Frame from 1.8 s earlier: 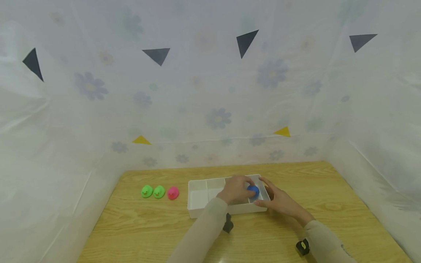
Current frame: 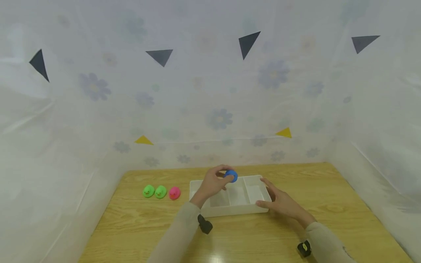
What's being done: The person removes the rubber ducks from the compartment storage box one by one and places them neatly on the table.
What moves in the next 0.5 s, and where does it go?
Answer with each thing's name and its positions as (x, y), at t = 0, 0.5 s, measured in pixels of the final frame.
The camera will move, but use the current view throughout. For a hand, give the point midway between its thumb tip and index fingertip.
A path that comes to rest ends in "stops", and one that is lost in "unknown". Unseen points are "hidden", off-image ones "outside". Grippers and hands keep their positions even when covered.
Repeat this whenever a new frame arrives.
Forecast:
blue rubber duck: (232, 176) (220, 177)
left hand: (236, 174) (224, 175)

